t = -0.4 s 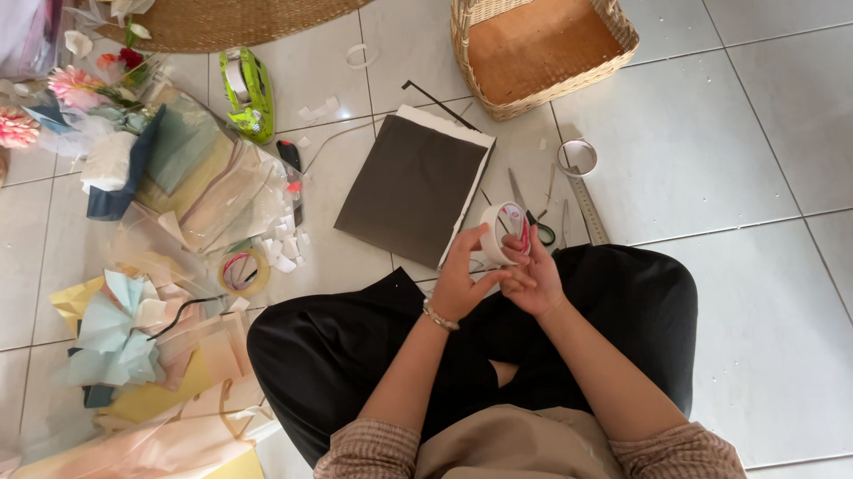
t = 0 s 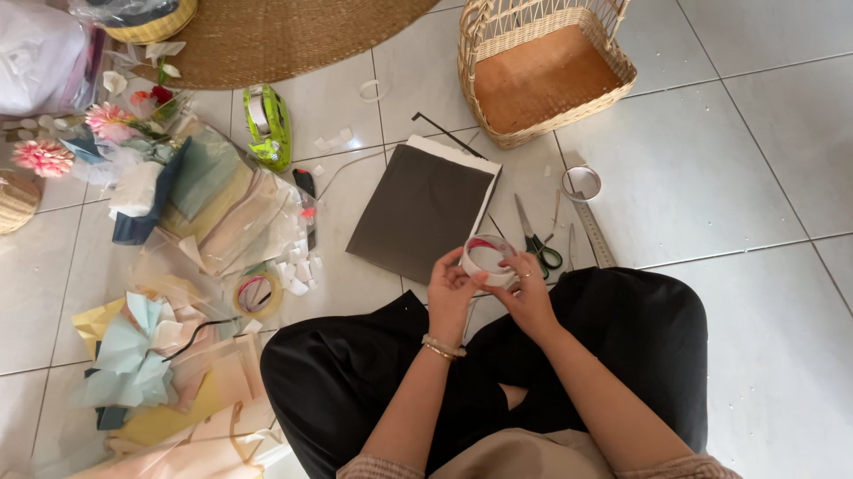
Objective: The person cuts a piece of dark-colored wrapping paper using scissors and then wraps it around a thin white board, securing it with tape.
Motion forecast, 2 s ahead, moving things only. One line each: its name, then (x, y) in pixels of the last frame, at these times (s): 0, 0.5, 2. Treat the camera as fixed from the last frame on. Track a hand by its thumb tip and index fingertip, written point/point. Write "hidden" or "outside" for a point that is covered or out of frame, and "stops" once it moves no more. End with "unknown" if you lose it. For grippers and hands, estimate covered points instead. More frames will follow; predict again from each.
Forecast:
white tape roll: (489, 261) (482, 329) (491, 383)
left hand: (485, 274)/(460, 250) (488, 362)/(470, 312) (488, 392)/(468, 360)
right hand: (486, 285)/(501, 266) (485, 302)/(475, 306) (484, 362)/(489, 364)

